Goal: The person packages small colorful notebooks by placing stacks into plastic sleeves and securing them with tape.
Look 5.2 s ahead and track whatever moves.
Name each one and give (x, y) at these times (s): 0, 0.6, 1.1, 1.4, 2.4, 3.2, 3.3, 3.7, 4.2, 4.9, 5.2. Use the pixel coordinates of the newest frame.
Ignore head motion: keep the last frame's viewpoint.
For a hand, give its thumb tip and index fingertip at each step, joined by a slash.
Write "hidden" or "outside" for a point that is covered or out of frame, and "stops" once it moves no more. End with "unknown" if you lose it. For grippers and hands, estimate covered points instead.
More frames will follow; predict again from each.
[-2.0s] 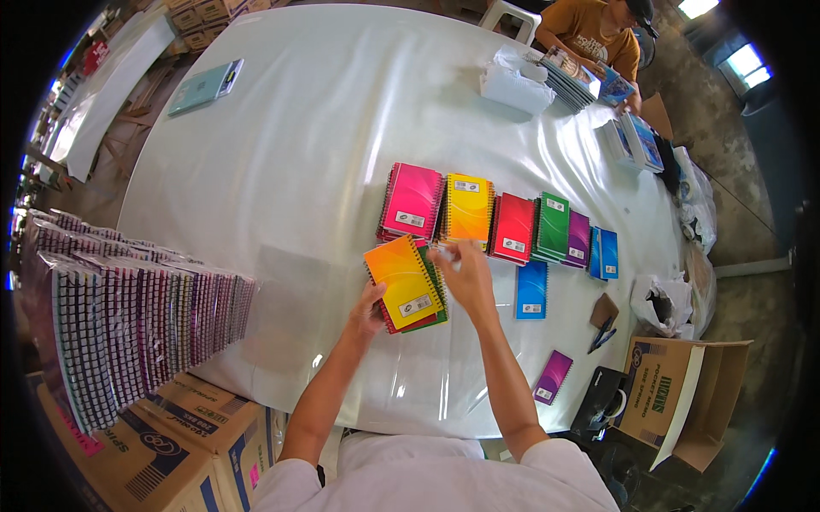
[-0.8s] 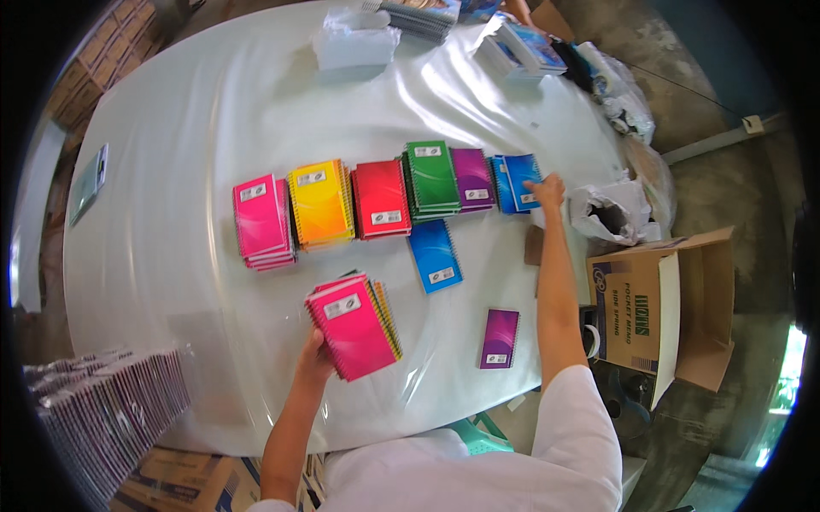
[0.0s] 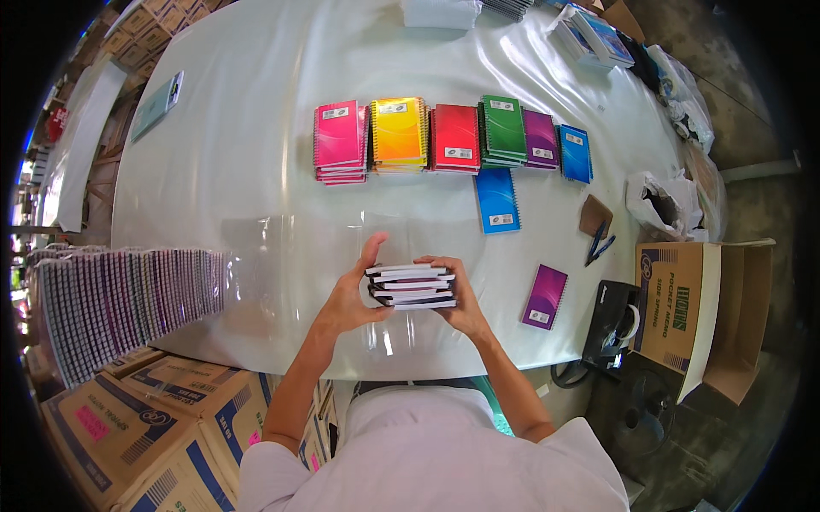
stack of small spiral notebooks: (411, 285) (405, 275) (410, 288) (408, 291) (444, 291) (435, 309) (441, 313) (454, 301) (460, 294) (490, 311) (435, 283)
clear plastic wrapping sheet: (266, 266) (266, 266) (266, 266) (266, 266) (313, 274) (337, 284) (340, 286) (360, 285) (376, 285) (402, 293) (413, 303)
left hand: (394, 313)/(380, 236) (389, 297)/(383, 234) (399, 296)/(379, 243) (384, 299)/(383, 253) (382, 324)/(382, 291) (351, 290)/(361, 265) (346, 293)/(353, 266) (345, 292)/(361, 269) (381, 310)/(385, 282) (410, 319)/(419, 276) (424, 321)/(432, 302)
right hand: (421, 309)/(429, 257) (412, 296)/(425, 252) (411, 303)/(423, 259) (418, 300)/(421, 263) (457, 300)/(456, 281) (451, 321)/(441, 296) (457, 324)/(445, 301) (473, 309)/(455, 291) (477, 300)/(464, 286) (495, 321)/(501, 302) (447, 290)/(446, 280)

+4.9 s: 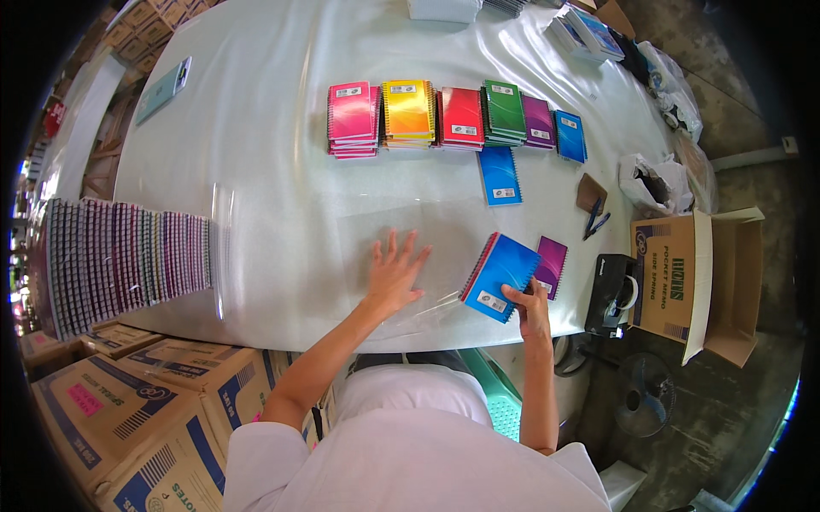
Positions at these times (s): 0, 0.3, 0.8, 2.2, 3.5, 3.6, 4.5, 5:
stack of small spiral notebooks: (500, 276) (448, 247) (429, 225) (402, 243) (403, 263) (403, 263) (401, 250) (396, 252)
clear plastic wrapping sheet: (410, 266) (421, 277) (415, 268) (414, 260) (442, 253) (442, 250) (423, 252) (407, 249)
left hand: (419, 291)/(428, 247) (432, 294)/(440, 274) (451, 321)/(458, 295) (374, 297)/(371, 265) (444, 236)/(473, 239) (426, 230)/(443, 230) (409, 252)/(367, 211) (380, 238)/(363, 214)
right hand: (505, 287)/(508, 272) (460, 254)/(455, 249) (430, 239)/(449, 218) (408, 250)/(415, 237) (458, 266)/(466, 252) (443, 277)/(446, 259) (470, 236)/(496, 221) (413, 260)/(413, 257)

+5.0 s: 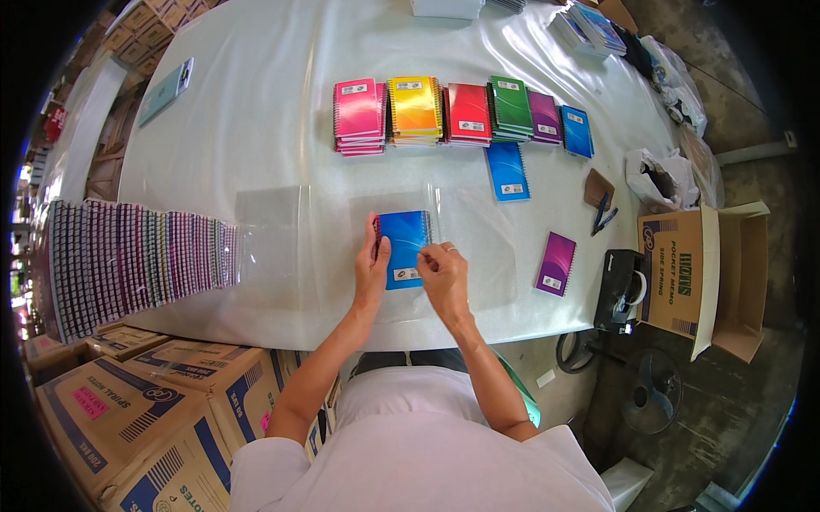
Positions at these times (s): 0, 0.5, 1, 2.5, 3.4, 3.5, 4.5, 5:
left hand: (387, 236)/(369, 213) (399, 247)/(368, 218) (400, 243)/(374, 214) (375, 185)/(395, 156) (407, 241)/(426, 235) (407, 241)/(427, 236) (398, 223)/(456, 195) (387, 232)/(444, 186)
right hand: (420, 258)/(420, 254) (403, 301)/(393, 292) (445, 350)/(420, 341) (401, 274)/(407, 277) (446, 278)/(415, 264) (448, 279)/(417, 265) (624, 325)/(622, 324) (615, 344)/(618, 347)

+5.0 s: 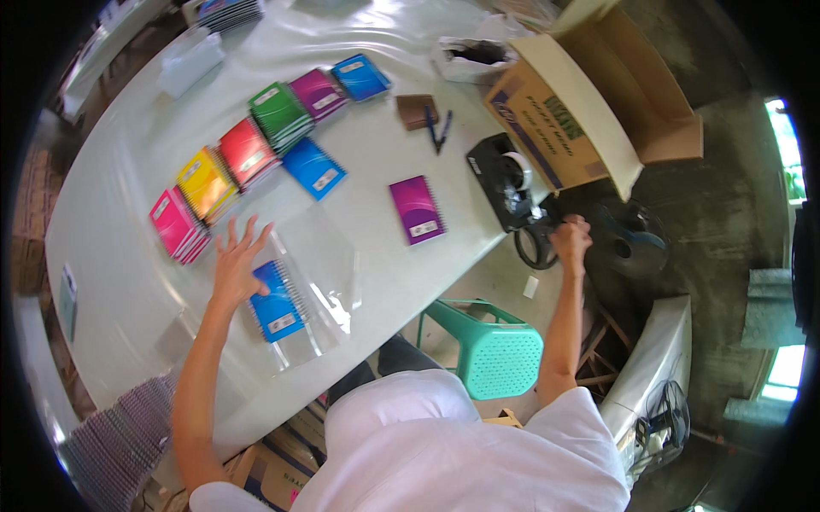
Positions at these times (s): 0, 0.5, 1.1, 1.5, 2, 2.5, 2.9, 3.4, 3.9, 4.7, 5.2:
clear plastic wrapping sheet: (281, 298) (281, 301) (283, 295) (273, 302) (272, 307) (261, 306) (263, 299) (268, 307) (260, 304) (268, 299) (279, 295)
left hand: (255, 299)/(263, 229) (271, 291)/(269, 215) (254, 282)/(223, 262) (274, 328)/(241, 295) (273, 337)/(253, 316) (263, 316)/(252, 297) (255, 308)/(248, 271) (262, 340)/(257, 302) (245, 336)/(245, 299) (262, 328)/(259, 294) (280, 319)/(266, 271)
right hand: (541, 229)/(546, 230) (275, 306)/(284, 292) (282, 290)/(306, 279) (285, 324)/(287, 276) (300, 320)/(288, 298) (280, 308)/(275, 297) (275, 301)/(260, 287) (375, 243)/(358, 237) (539, 206)/(535, 208) (261, 324)/(275, 332) (287, 316)/(301, 313)

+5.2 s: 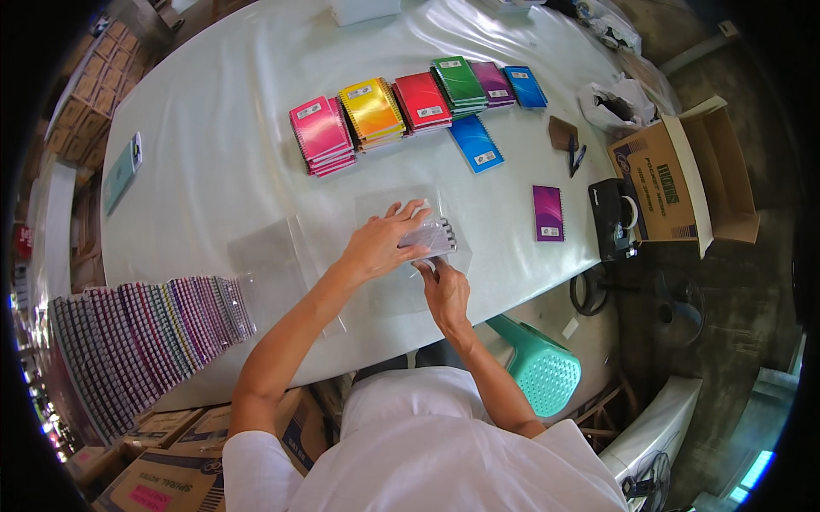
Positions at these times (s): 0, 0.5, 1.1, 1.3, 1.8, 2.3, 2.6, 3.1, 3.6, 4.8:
stack of small spiral notebooks: (424, 239) (417, 240) (454, 230) (463, 231) (465, 229) (474, 222) (470, 223) (469, 217) (467, 218) (494, 228)
clear plastic wrapping sheet: (424, 239) (417, 240) (454, 230) (463, 231) (466, 234) (474, 222) (472, 227) (469, 217) (467, 215) (494, 228)
left hand: (423, 261)/(426, 212) (360, 215)/(331, 179) (438, 278)/(396, 203) (457, 271)/(429, 192) (428, 278)/(429, 245) (427, 272)/(434, 242) (429, 266)/(442, 239) (435, 243)/(449, 220) (441, 235)/(448, 217) (410, 255)/(443, 221)
right hand: (419, 263)/(430, 266) (428, 256)/(424, 229) (465, 258)/(456, 206) (479, 258)/(469, 218) (469, 267)/(468, 240) (464, 235)/(452, 214) (488, 249)/(484, 224) (456, 245)/(458, 231) (457, 233)/(451, 218) (634, 267)/(629, 266)

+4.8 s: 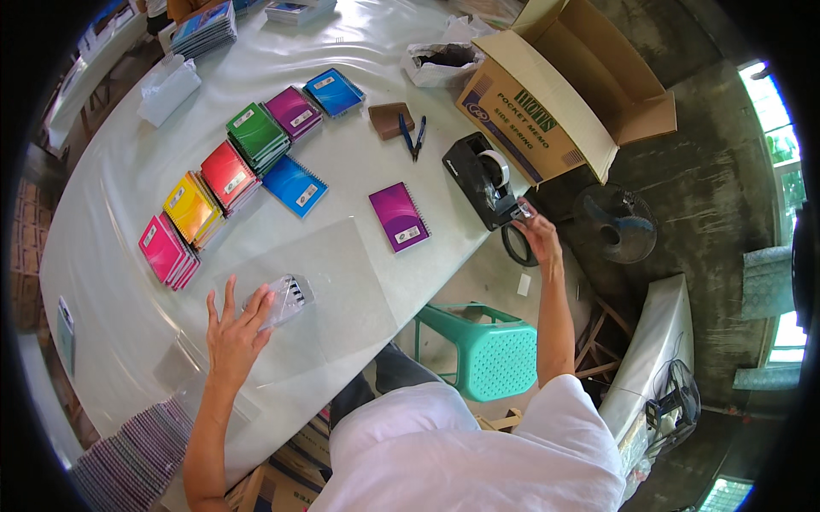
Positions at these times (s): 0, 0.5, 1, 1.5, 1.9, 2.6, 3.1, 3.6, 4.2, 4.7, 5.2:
stack of small spiral notebooks: (282, 300) (264, 309) (272, 306) (283, 326) (140, 360) (112, 411) (116, 403) stops
clear plastic wrapping sheet: (282, 300) (264, 309) (272, 306) (283, 326) (140, 360) (112, 411) (116, 403) stops
small purple notebook: (291, 110) (291, 110) (291, 110) (291, 110) (291, 110) (291, 110) (283, 104) (284, 112) (247, 220) (241, 233) (238, 259)
small green notebook: (256, 132) (256, 132) (256, 132) (256, 132) (256, 132) (256, 132) (256, 132) (256, 132) (265, 121) (246, 238) (256, 272)
small red notebook: (227, 173) (227, 173) (227, 173) (227, 173) (227, 173) (227, 173) (227, 173) (227, 173) (227, 173) (227, 173) (219, 233)
left hand: (262, 335)/(267, 296) (271, 327)/(273, 291) (297, 321)/(280, 263) (313, 341)/(296, 286) (258, 327)/(222, 320) (294, 374)/(280, 357) (265, 332)/(256, 306) (262, 217)/(232, 190) (240, 223)/(251, 218) (230, 240)/(252, 221) (205, 279)/(244, 250)
right hand: (528, 216)/(523, 217) (294, 301)/(300, 313) (303, 313)/(311, 320) (319, 284)/(316, 296) (170, 304)/(166, 288) (120, 413)/(124, 399) (280, 123)/(288, 121) (296, 100)/(291, 90) (276, 126)/(288, 117) (227, 177)/(234, 165) (197, 221)/(190, 217)

